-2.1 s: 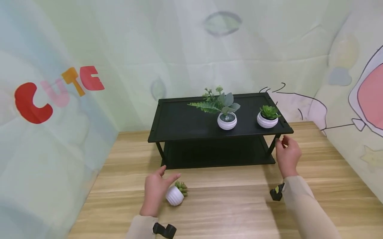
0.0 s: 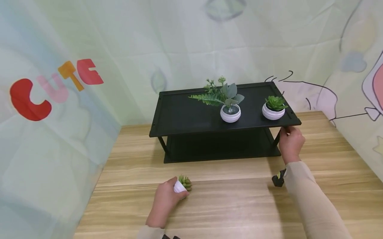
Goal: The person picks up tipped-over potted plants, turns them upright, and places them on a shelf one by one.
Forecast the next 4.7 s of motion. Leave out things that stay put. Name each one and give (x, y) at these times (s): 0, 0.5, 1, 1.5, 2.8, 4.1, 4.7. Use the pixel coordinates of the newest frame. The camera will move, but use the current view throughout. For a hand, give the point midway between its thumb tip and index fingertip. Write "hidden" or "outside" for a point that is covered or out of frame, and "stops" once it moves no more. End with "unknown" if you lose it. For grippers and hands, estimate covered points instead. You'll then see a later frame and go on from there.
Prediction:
reddish succulent in white pot: (182, 187) (182, 186) (184, 184) (187, 184) (188, 187) stops
left hand: (176, 184) (176, 183) (178, 181) (179, 182) (182, 190) (181, 194) (182, 191)

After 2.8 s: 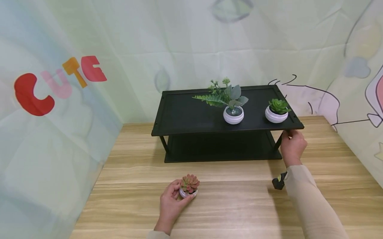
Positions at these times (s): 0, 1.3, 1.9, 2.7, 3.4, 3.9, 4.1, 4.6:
reddish succulent in white pot: (189, 187) (190, 191) (190, 190) (190, 185) (180, 170) (172, 157) (172, 151) (172, 138)
left hand: (182, 190) (182, 194) (182, 191) (182, 185) (172, 171) (164, 160) (164, 155) (165, 141)

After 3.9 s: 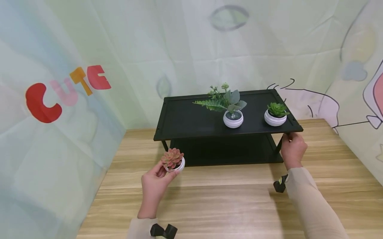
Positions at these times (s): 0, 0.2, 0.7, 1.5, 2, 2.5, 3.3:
reddish succulent in white pot: (174, 161) (174, 155) (173, 142) (178, 124) (180, 120) stops
left hand: (166, 163) (166, 158) (167, 145) (172, 128) (174, 123) (176, 120) (176, 120)

